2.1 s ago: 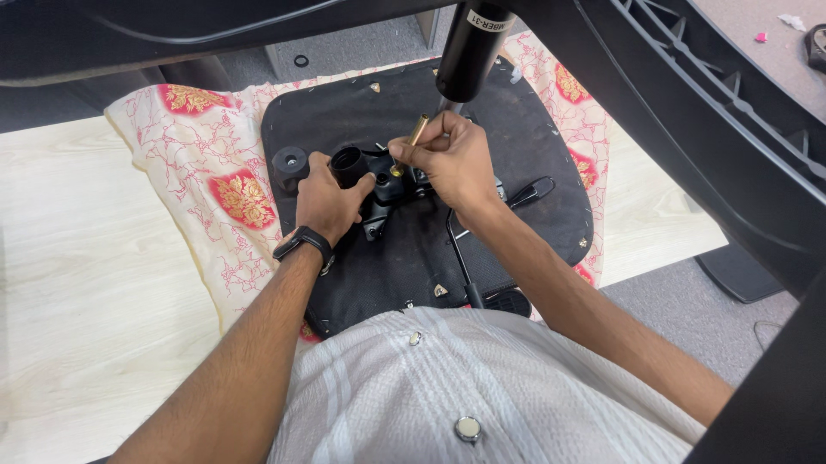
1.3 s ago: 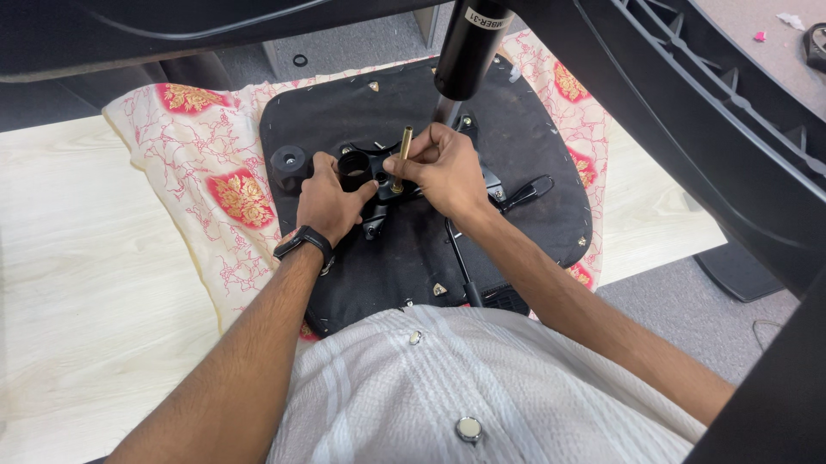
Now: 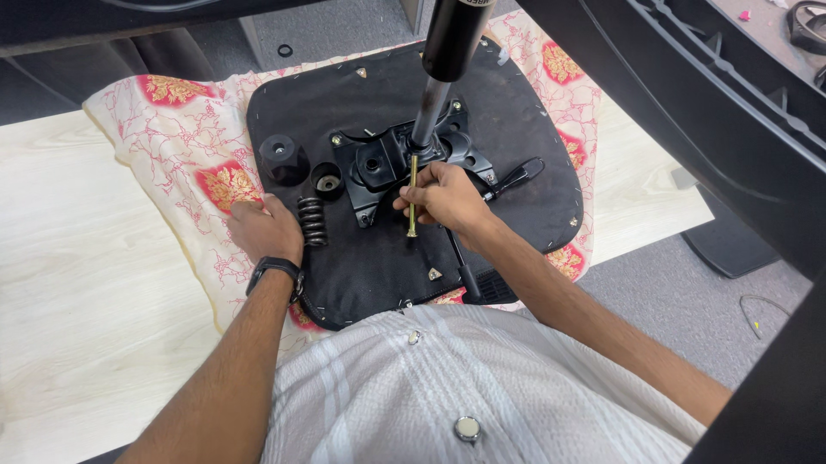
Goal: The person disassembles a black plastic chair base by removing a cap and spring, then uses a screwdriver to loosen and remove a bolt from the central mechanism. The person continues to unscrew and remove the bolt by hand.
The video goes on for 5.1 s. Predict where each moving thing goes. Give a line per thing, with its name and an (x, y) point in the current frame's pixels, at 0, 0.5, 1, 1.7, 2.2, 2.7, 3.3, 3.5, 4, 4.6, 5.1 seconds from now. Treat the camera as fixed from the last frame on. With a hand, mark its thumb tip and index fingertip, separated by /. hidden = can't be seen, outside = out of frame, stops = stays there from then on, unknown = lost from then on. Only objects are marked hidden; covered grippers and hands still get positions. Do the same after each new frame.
long brass bolt: (413, 196) (409, 223) (405, 212) (404, 208) (397, 202) (397, 203) (397, 204) (398, 202) (394, 197) (397, 189) (398, 198)
left hand: (269, 193)/(257, 205) (391, 193)/(374, 173) (391, 205)/(372, 179) (388, 195)/(372, 179) (366, 161)/(363, 160) (395, 186)/(377, 179) (400, 187)/(377, 178) (392, 183)/(379, 181) (329, 157)/(323, 145) (349, 194)/(328, 163) (339, 198)/(319, 167)
right hand: (405, 188)/(410, 191) (406, 212)/(403, 228) (403, 222)/(406, 204) (402, 223)/(418, 203) (407, 212)/(413, 216) (414, 197)/(421, 198) (416, 201)/(423, 205) (412, 201)/(422, 203) (404, 204)/(413, 227) (409, 199)/(415, 221) (415, 214)/(418, 234)

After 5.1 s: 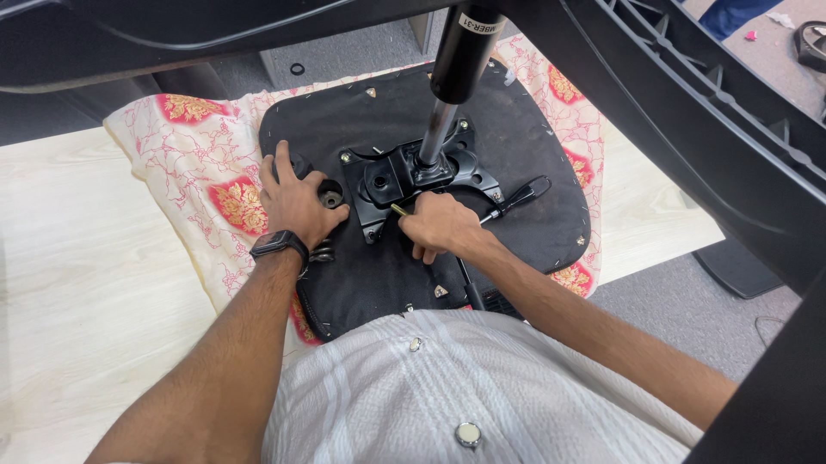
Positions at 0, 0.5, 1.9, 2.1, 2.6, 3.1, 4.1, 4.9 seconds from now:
black plastic cup with washer: (330, 196) (330, 196) hidden hidden hidden (325, 190) (269, 187) (236, 250)
black plastic knob cap: (298, 169) (298, 169) (298, 169) (298, 169) (298, 169) (301, 176) (233, 186) (213, 230)
black coil spring: (321, 251) (321, 251) (321, 251) (321, 251) (321, 251) (321, 251) (321, 251) (322, 221)
left hand: (344, 213)/(325, 184) (350, 213)/(318, 157) (379, 207)/(370, 189) (387, 199)/(378, 187) (359, 199)/(329, 148) (323, 185)/(298, 162) (262, 190)/(214, 174) (337, 211)/(310, 195)
right hand: (418, 228)/(421, 248) (420, 236)/(424, 252) (412, 224)/(416, 234) stops

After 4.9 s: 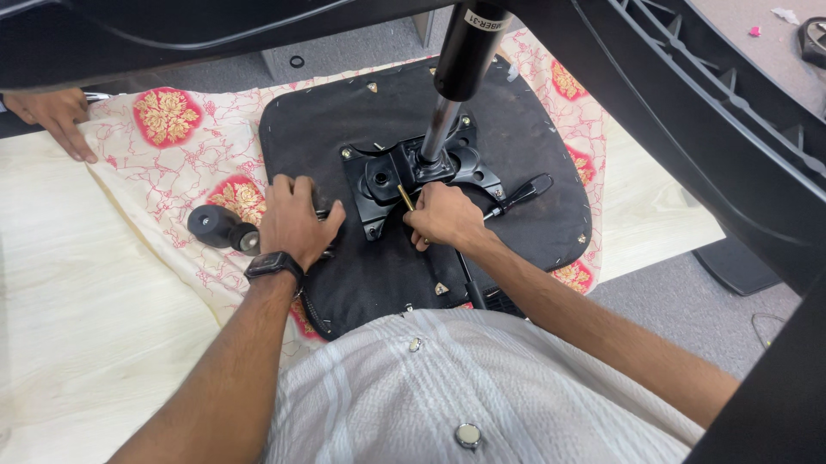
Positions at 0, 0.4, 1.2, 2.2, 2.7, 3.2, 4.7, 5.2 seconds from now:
long brass bolt: (408, 201) (408, 201) (396, 201) (393, 201) (377, 230) hidden (273, 254) (273, 254)
black coil spring: (323, 217) (303, 204) hidden hidden (268, 213) stops
black-handled screwdriver: (516, 197) (516, 197) (516, 197) (516, 197) (516, 197) (494, 207) (350, 89) (357, 88)
left hand: (336, 207)/(309, 190) (310, 203)/(297, 193) (271, 220)/(265, 211) (301, 183)/(293, 179) (374, 194)/(381, 199) (273, 204)/(271, 206) (350, 70)/(357, 69) (361, 75)/(359, 60)
right hand: (412, 218)/(421, 227) (412, 219)/(421, 228) (409, 221)/(421, 226) (407, 220)/(418, 223) (384, 242)/(388, 228) (497, 180)/(537, 182) (342, 107)/(348, 100) (351, 94)/(360, 73)

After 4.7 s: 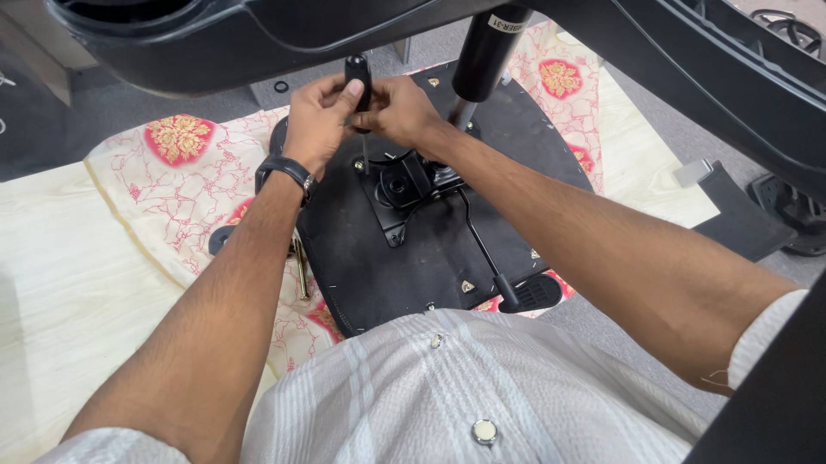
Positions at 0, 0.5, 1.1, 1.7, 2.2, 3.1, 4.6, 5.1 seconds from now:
black-handled screwdriver: (360, 101) (366, 99) (370, 95) (364, 96) (353, 108) (397, 243) (406, 242) (406, 241)
left hand: (359, 82)/(363, 81) (369, 86)/(365, 72) (374, 87)/(367, 74) (360, 157)/(353, 140) (355, 155)/(353, 149) (362, 230)/(362, 221) (253, 244)/(252, 223) (326, 188)/(324, 186)
right hand: (350, 119)/(355, 112) (358, 106)/(364, 85) (364, 106)/(365, 89) (353, 115)/(361, 104) (340, 99)/(350, 79) (417, 277)/(424, 249) (419, 261)/(432, 248) (420, 261)/(430, 247)

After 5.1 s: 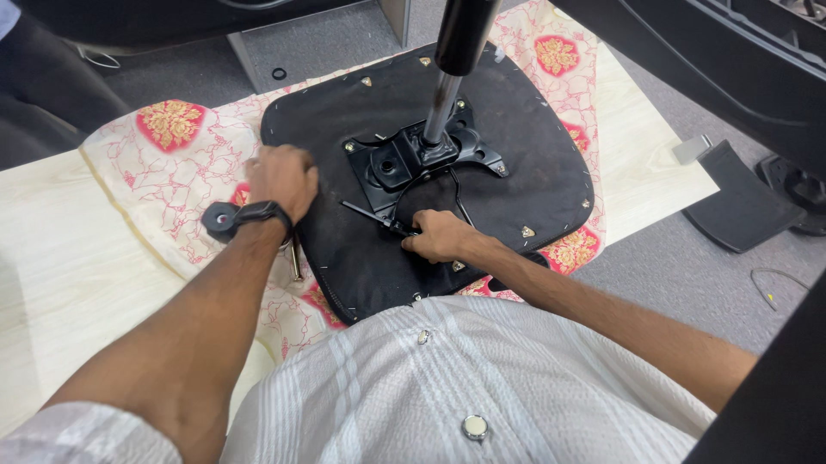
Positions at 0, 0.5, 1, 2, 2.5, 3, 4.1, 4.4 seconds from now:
black-handled screwdriver: (391, 224) (397, 224) (400, 219) (416, 180) (408, 188) (402, 187) (393, 188) (387, 189)
left hand: (309, 172)/(308, 170) (380, 130)/(385, 134) (350, 134)/(351, 128) (384, 218)/(373, 201) (382, 221)/(376, 194) (381, 221)/(383, 209) stops
right hand: (406, 244)/(418, 230) (411, 243)/(424, 231) (417, 235)/(430, 231) (430, 179)/(442, 166) (421, 180)/(426, 167) (414, 179)/(420, 162) (401, 168)/(400, 156) (393, 167)/(396, 146)

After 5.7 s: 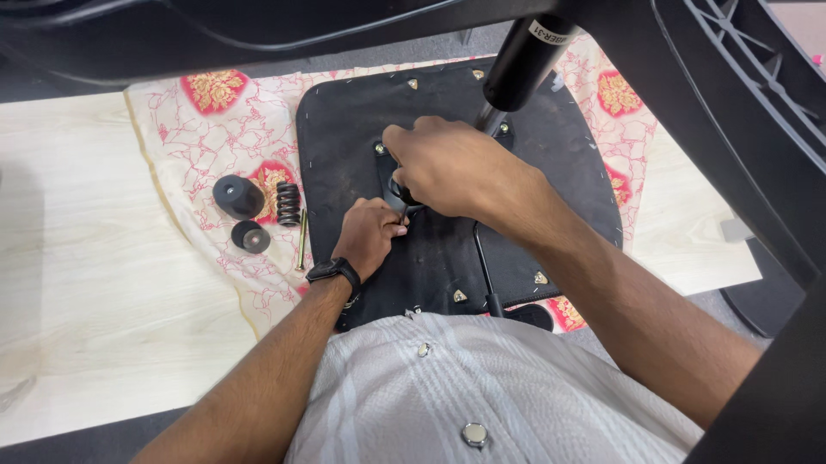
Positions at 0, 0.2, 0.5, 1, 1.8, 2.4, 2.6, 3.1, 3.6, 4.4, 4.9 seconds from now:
right hand: (400, 179)/(414, 155) (393, 161)/(414, 157) (409, 181)/(421, 160) (400, 180)/(407, 172) (402, 215)/(410, 210) (393, 206)/(400, 208) (405, 183)/(414, 186) (399, 196)/(407, 190) (396, 194)/(402, 180) (396, 179)/(412, 171) (398, 182)/(406, 173)

